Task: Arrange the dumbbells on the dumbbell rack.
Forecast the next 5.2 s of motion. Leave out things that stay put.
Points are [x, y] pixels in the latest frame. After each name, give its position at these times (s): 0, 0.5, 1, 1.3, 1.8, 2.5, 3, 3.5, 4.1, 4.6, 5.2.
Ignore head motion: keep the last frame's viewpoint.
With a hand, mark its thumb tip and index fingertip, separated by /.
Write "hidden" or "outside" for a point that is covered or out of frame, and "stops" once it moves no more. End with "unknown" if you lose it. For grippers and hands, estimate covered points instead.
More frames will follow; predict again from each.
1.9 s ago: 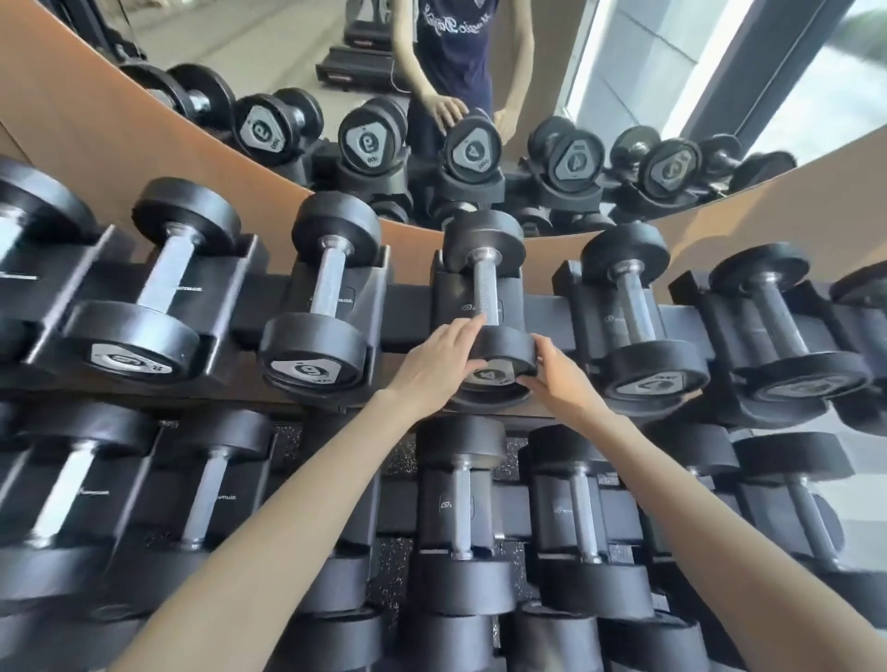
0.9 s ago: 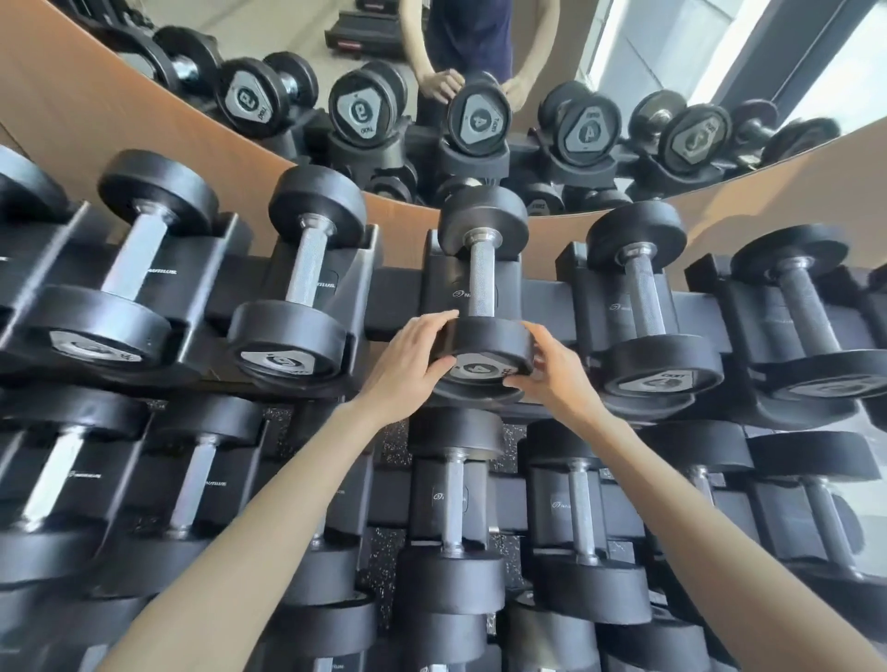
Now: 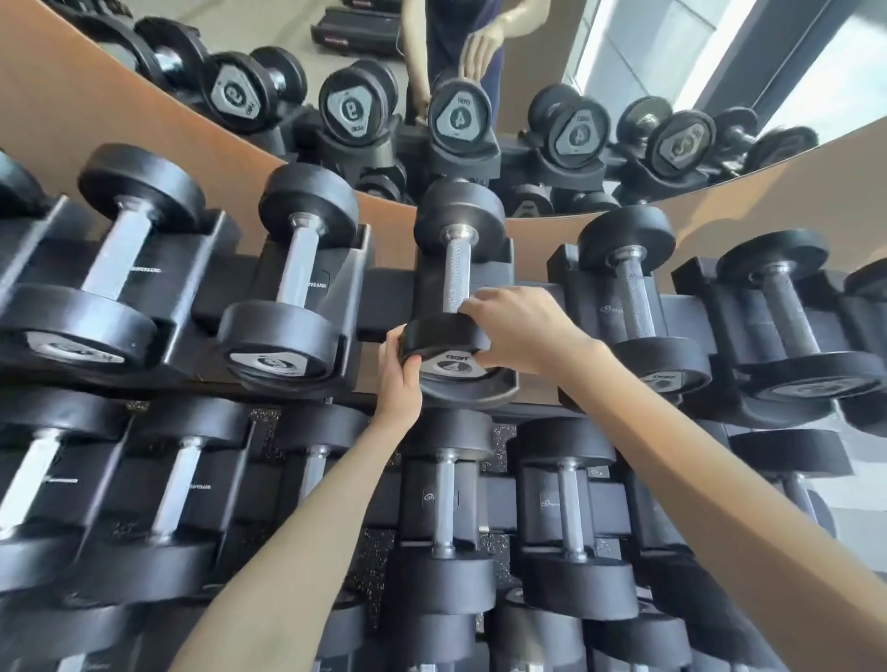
black 6 kg dumbbell: [298, 266] [298, 266] [298, 266] [298, 266] [298, 266] [298, 266] [297, 260] [287, 260] [286, 262] [277, 259] [286, 263]
left hand: [416, 354]/[413, 329] [462, 352]/[458, 314] [440, 351]/[429, 323] [395, 375]/[386, 330] [227, 508]/[209, 441] [195, 434]/[191, 369] [268, 343]/[258, 280] [246, 340]/[236, 298] [258, 348]/[259, 293] [253, 330]/[258, 286] [248, 339]/[254, 304]
right hand: [476, 343]/[467, 308] [490, 376]/[492, 320] [493, 365]/[489, 304] [499, 379]/[508, 315] [361, 489]/[368, 421] [305, 427]/[315, 359] [317, 369]/[337, 314] [301, 357]/[311, 316] [275, 366]/[295, 308] [288, 367]/[301, 316] [266, 360]/[292, 318]

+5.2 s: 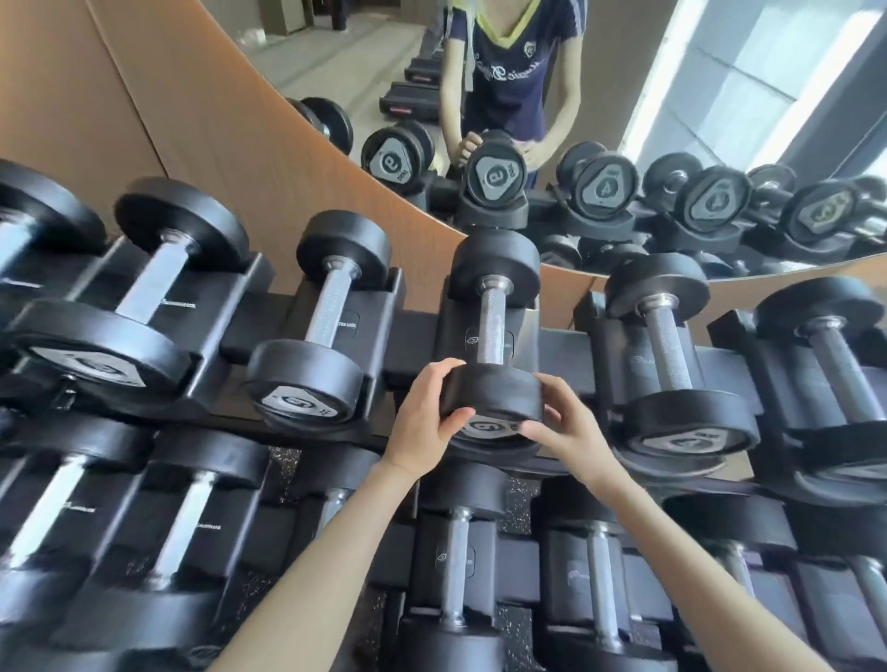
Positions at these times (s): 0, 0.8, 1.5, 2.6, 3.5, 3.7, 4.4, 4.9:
left hand: [472, 402]/[462, 365] [432, 372]/[453, 357] [461, 397]/[457, 362] [319, 496]/[310, 438] [143, 478]/[176, 407] [231, 423]/[252, 360] [327, 389]/[330, 342] [279, 369]/[281, 333]
right hand: [510, 427]/[517, 383] [480, 401]/[485, 356] [499, 431]/[510, 357] [439, 477]/[450, 402] [271, 510]/[301, 428] [299, 458]/[334, 388] [330, 417]/[364, 360] [307, 400]/[332, 353]

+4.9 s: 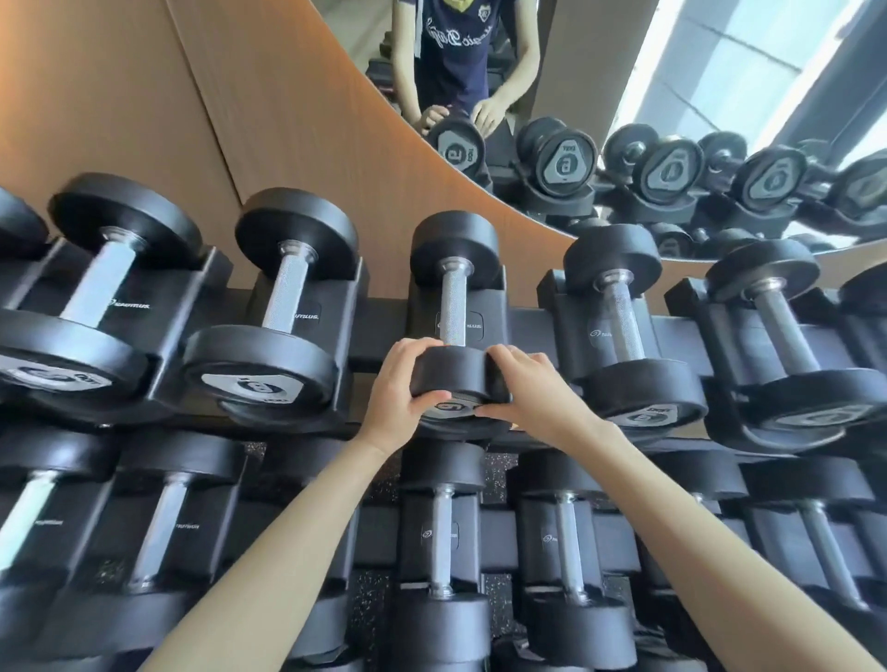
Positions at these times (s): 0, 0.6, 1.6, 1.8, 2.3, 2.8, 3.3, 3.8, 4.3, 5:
left hand: [456, 378]/[440, 342] [473, 399]/[458, 342] [432, 377]/[419, 353] [432, 396]/[421, 359] [444, 375]/[432, 349] [458, 388]/[430, 342] [225, 387]/[211, 333] [203, 377]/[202, 319] [268, 365]/[265, 326] [204, 371]/[214, 335]
right hand: [473, 406]/[487, 358] [486, 425]/[496, 371] [461, 406]/[469, 346] [465, 396]/[480, 346] [456, 401]/[464, 340] [467, 396]/[487, 333] [353, 416]/[373, 353] [267, 398]/[300, 337] [291, 399]/[314, 354] [264, 377]/[286, 331]

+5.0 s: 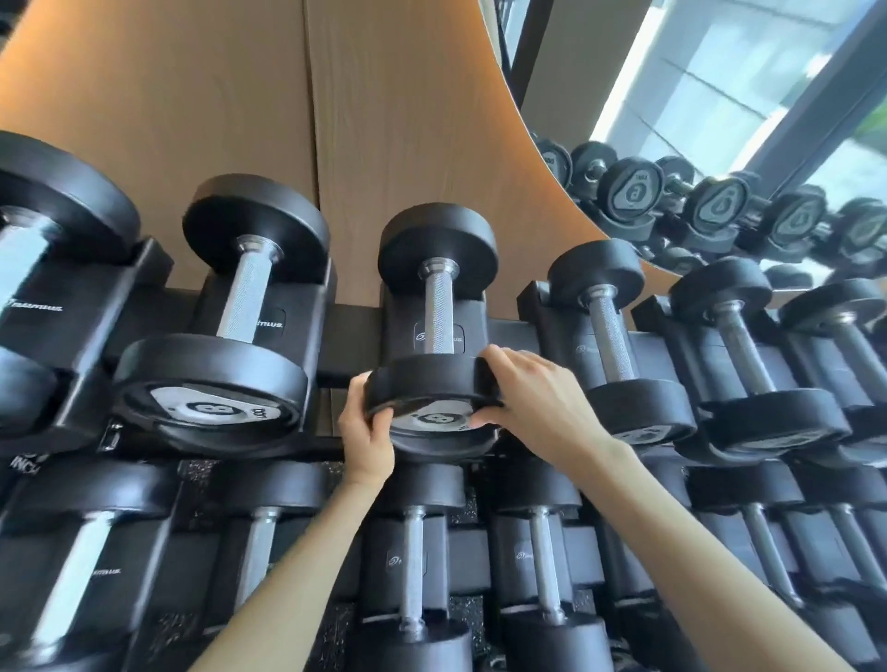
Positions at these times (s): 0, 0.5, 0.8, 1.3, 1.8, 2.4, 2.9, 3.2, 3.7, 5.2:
left hand: [382, 406]/[382, 366] [502, 408]/[490, 356] [481, 391]/[462, 357] [406, 377]/[409, 350] [423, 385]/[418, 360] [508, 403]/[493, 360] [439, 384]/[426, 353] [398, 395]/[394, 359] [470, 395]/[452, 356] [285, 432]/[271, 378]
right hand: [464, 414]/[486, 365] [501, 412]/[483, 379] [486, 398]/[485, 372] [430, 376]/[443, 360] [465, 388]/[457, 364] [492, 409]/[491, 378] [448, 397]/[462, 360] [408, 395]/[438, 361] [497, 412]/[494, 378] [401, 411]/[412, 357]

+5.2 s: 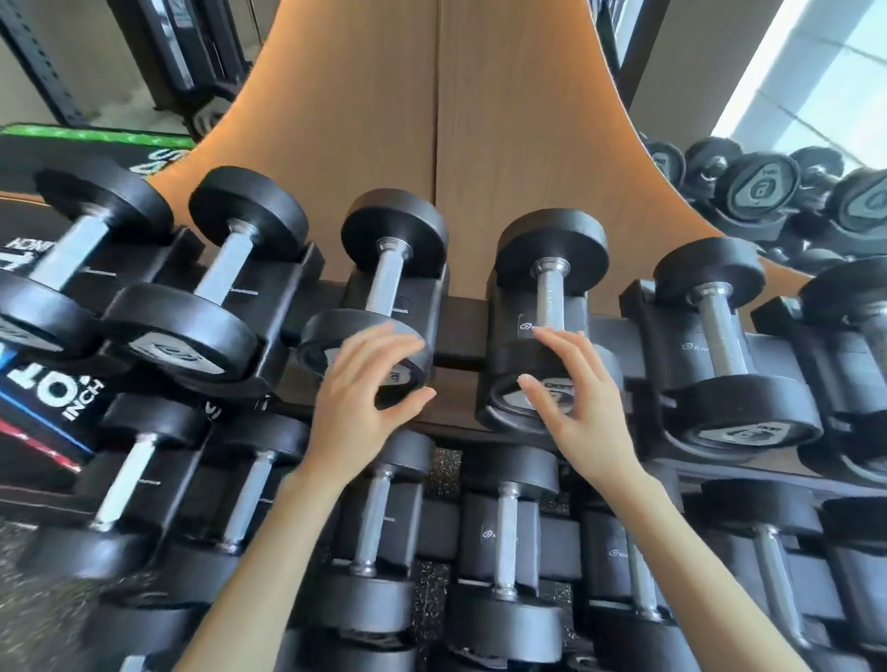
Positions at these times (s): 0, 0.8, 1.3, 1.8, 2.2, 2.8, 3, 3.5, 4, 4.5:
left hand: [432, 381]/[421, 341] [381, 343]/[382, 310] [332, 337]/[333, 311] [347, 338]/[360, 309] [371, 339]/[375, 307] [327, 344]/[334, 308] [325, 339]/[338, 310] [338, 338]/[345, 307] [136, 383]/[145, 337] [135, 353]/[130, 286]
right hand: [523, 372]/[531, 331] [402, 362]/[415, 348] [355, 348]/[388, 319] [387, 365]/[400, 333] [389, 363]/[405, 338] [337, 346]/[365, 311] [358, 343]/[375, 309] [361, 342]/[368, 313] [317, 397]/[339, 339] [169, 352]/[197, 295]

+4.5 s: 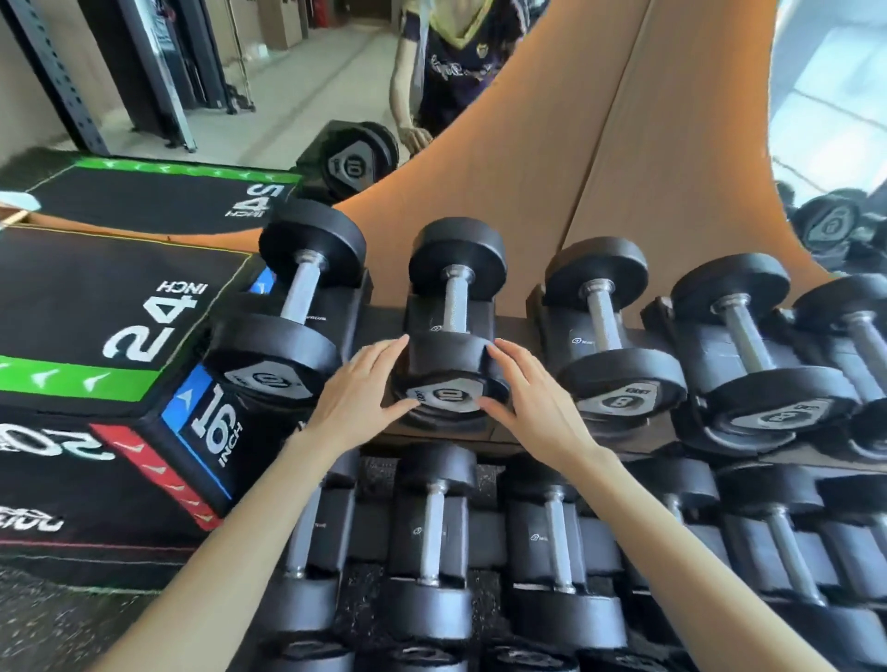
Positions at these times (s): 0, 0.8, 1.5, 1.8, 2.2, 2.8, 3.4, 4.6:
black 10 kg dumbbell: [455, 303] [454, 303] [455, 305] [444, 299] [445, 303] [451, 302] [449, 305] [405, 314]
left hand: [416, 398]/[404, 334] [425, 377]/[419, 351] [453, 371]/[435, 335] [419, 363]/[419, 339] [427, 376]/[422, 348] [466, 373]/[451, 340] [455, 363]/[434, 336] [208, 447]/[208, 387]
right hand: [480, 397]/[494, 343] [425, 372]/[436, 337] [477, 365]/[484, 340] [419, 377]/[431, 336] [429, 372]/[441, 336] [489, 355]/[489, 335] [470, 360]/[476, 335] [329, 476]/[349, 409]

